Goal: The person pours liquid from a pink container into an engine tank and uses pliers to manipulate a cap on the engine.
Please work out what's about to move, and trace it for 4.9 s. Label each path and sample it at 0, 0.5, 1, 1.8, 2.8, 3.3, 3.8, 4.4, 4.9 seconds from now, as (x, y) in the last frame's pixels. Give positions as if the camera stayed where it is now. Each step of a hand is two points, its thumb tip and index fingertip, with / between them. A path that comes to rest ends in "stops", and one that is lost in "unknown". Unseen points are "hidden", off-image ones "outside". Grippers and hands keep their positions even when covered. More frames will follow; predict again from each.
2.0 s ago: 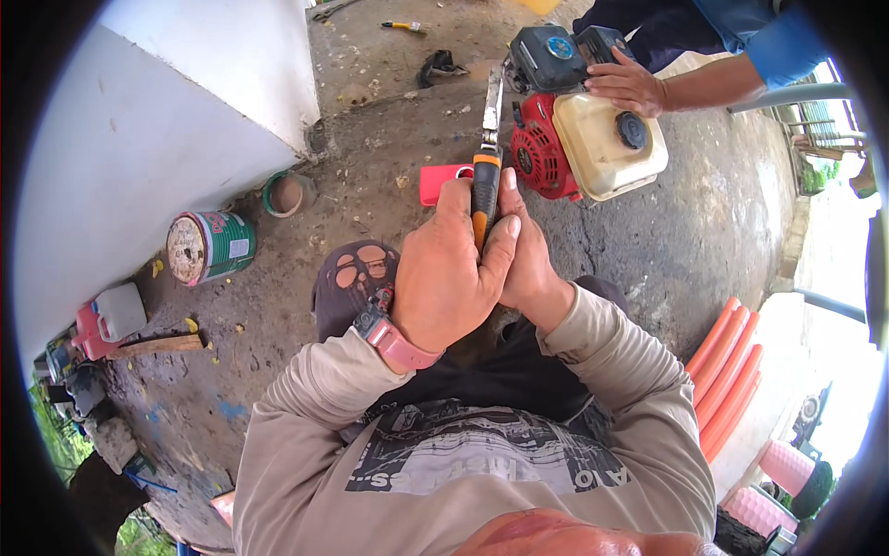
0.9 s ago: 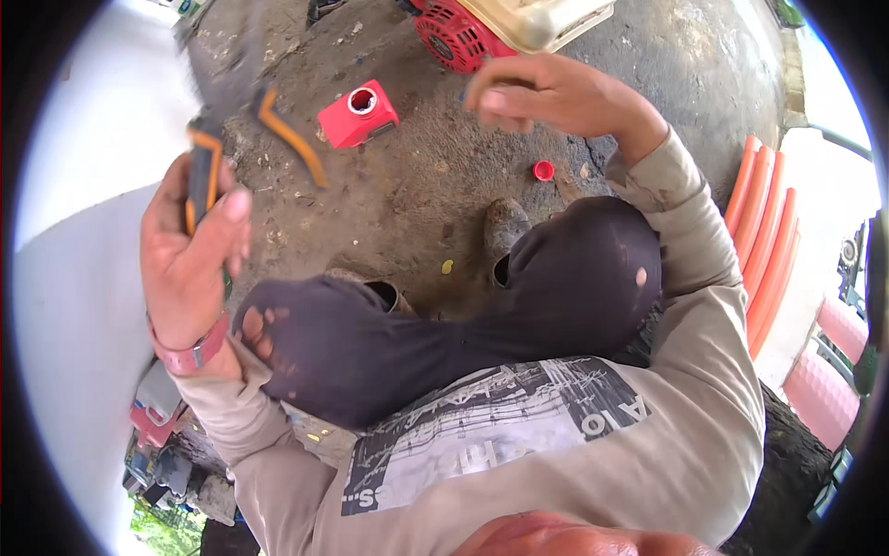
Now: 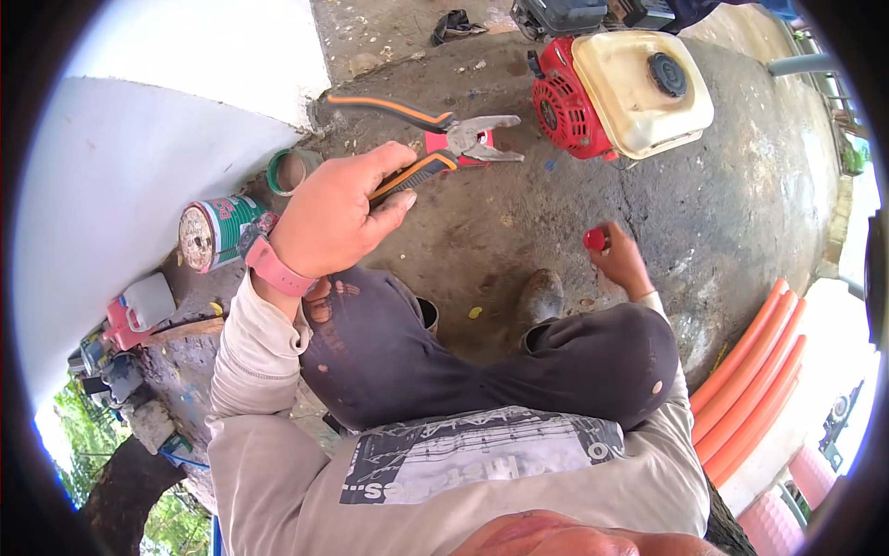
pliers with black and orange handles: (442, 140) (469, 148) (490, 172) (496, 165) (498, 160) (498, 157) (498, 159) (497, 158) (488, 151)
red bottle cap: (596, 240) (562, 141) (521, 158) (518, 154) (519, 151) (519, 150) (519, 150) (520, 149) (511, 159)
left hand: (403, 197)/(413, 161) (409, 200)/(426, 157) (423, 216)/(451, 172) (422, 217)/(452, 172) (427, 209)/(458, 162) (429, 208)/(461, 158) (431, 207)/(463, 159) (430, 208)/(457, 161) (427, 203)/(452, 155)
right hand: (591, 247)/(597, 226) (578, 166)/(560, 107) (545, 174)/(517, 124) (556, 164)/(507, 125) unknown

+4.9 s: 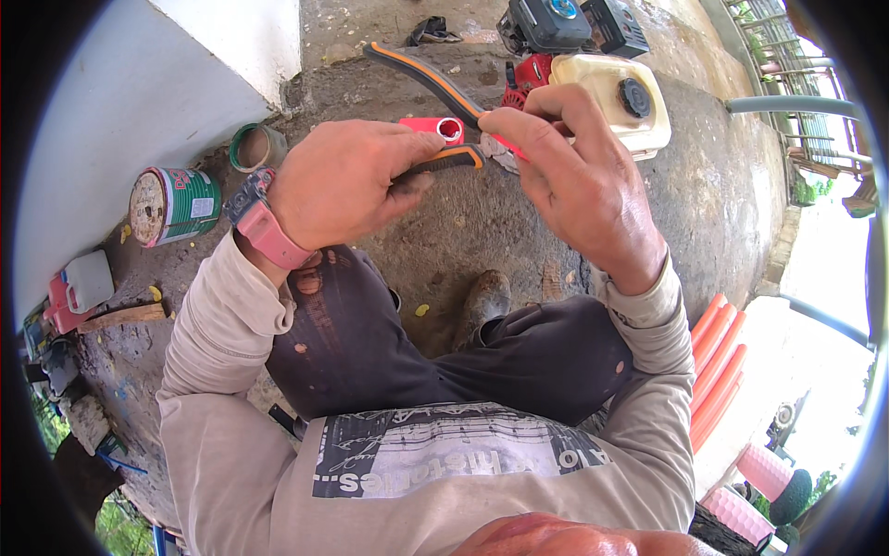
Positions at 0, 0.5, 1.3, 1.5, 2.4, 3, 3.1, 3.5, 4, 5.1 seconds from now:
pliers with black and orange handles: (476, 140) (462, 137) (467, 130) (472, 129) (479, 139) (491, 148) (490, 150) (488, 155) (480, 139) (482, 133)
red bottle cap: (508, 145) (512, 141) (517, 137) (520, 136) (571, 134) (548, 130) (542, 129) hidden hidden hidden
left hand: (409, 183)/(442, 139) (406, 181)/(433, 140) (403, 178)/(433, 129) (404, 177)/(436, 127) (428, 165)/(448, 149) (442, 170)/(448, 168) (443, 168)/(444, 170) (447, 172)/(440, 183) (426, 163)/(423, 173) (430, 160)/(416, 178)
right hand: (531, 157)/(502, 121) (522, 156)/(487, 124) (538, 147)/(511, 108) (541, 146)/(517, 105) (581, 153)/(572, 102) (565, 144)/(546, 101) (561, 141)/(540, 100) (532, 141)/(501, 106) stops

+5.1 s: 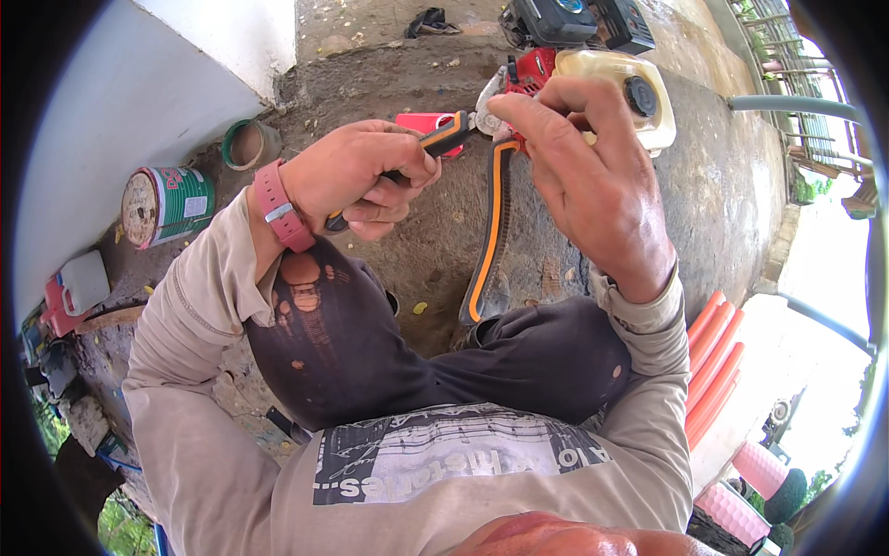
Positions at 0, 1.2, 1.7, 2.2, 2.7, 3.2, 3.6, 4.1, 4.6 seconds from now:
pliers with black and orange handles: (485, 133) (499, 153) (484, 131) (349, 57) (285, 103) (277, 153) (290, 159) (315, 157) (305, 165)
red bottle cap: hidden hidden (577, 128) (513, 141) (449, 127) (449, 131) (466, 133) hidden hidden
left hand: (429, 161)/(415, 181) (457, 180)/(449, 182) (435, 157)/(425, 165) (319, 96)/(309, 120) (277, 131)/(278, 153) (278, 182)/(273, 204) (290, 187)/(286, 205) (315, 184)/(312, 194) (309, 190)/(304, 200)
right hand: (543, 141)/(507, 104) (528, 152)/(497, 115) (581, 151)/(576, 86) (500, 158)/(500, 130) (457, 130)/(448, 120) (458, 146)/(466, 110) (463, 145)/(470, 112) (445, 132)/(479, 121) (446, 134)/(488, 131)

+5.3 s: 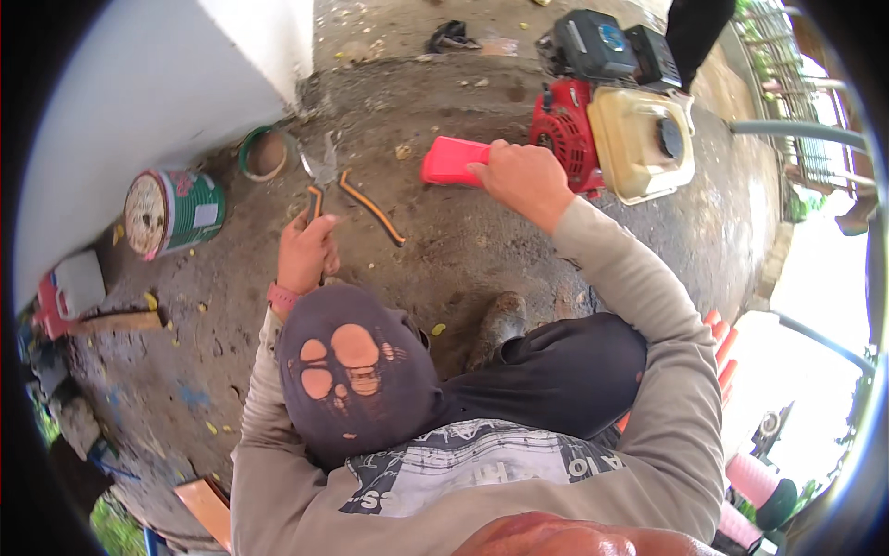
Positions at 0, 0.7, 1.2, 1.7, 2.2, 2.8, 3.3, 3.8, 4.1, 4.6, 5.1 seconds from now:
pliers with black and orange handles: (329, 185) (284, 184) (159, 309) (164, 304) (364, 40) (581, 45) (540, 35) (545, 33) (545, 25) (529, 12) (515, 20)
pink-red plastic oil bottle: (460, 161) (466, 163) (295, 223) (213, 191) stops
left hand: (332, 213)/(329, 220) (293, 215)/(293, 225) (179, 317)/(183, 320) (181, 321)/(184, 320) (373, 58)/(383, 97) (577, 65)/(559, 107) (548, 35)/(548, 78) (553, 49)/(524, 88) (549, 45)/(518, 82) (533, 28)/(513, 72) (518, 20)/(506, 62)
right hand: (471, 171)/(501, 155) (492, 176)/(503, 149) (303, 216)/(325, 183) (196, 197)/(221, 163) (416, 61)/(403, 129) (608, 91)/(590, 136) (577, 65)/(560, 100) (567, 67)/(557, 114) (569, 63)/(559, 114) (558, 41)/(542, 89) (550, 44)/(533, 79)

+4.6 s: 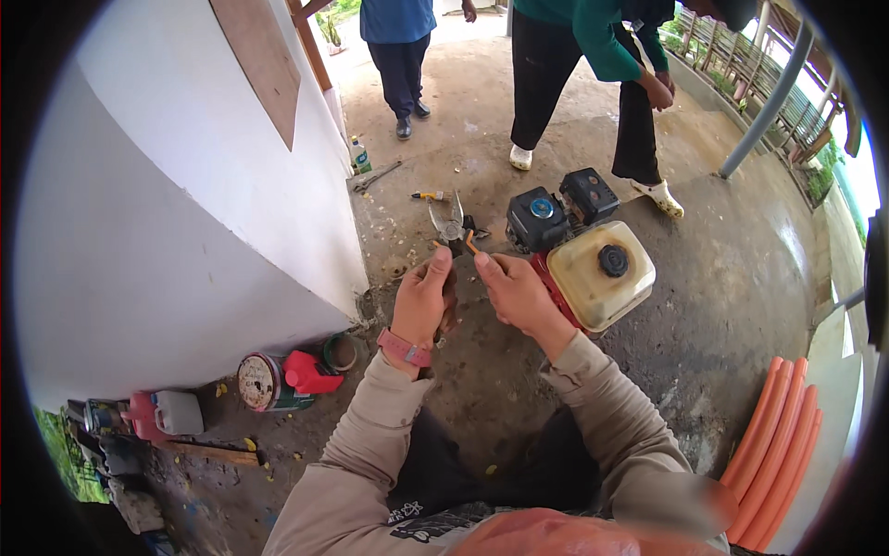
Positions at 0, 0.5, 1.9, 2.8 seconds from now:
pliers with black and orange handles: (454, 242) (448, 252) (480, 259) (441, 293)
left hand: (456, 256)/(458, 286) (447, 254)/(454, 280) (467, 284)/(470, 284) (463, 295)/(477, 286)
right hand: (477, 253)/(486, 284) (469, 260)/(476, 282) (496, 280)/(492, 301) (462, 341)/(478, 291)

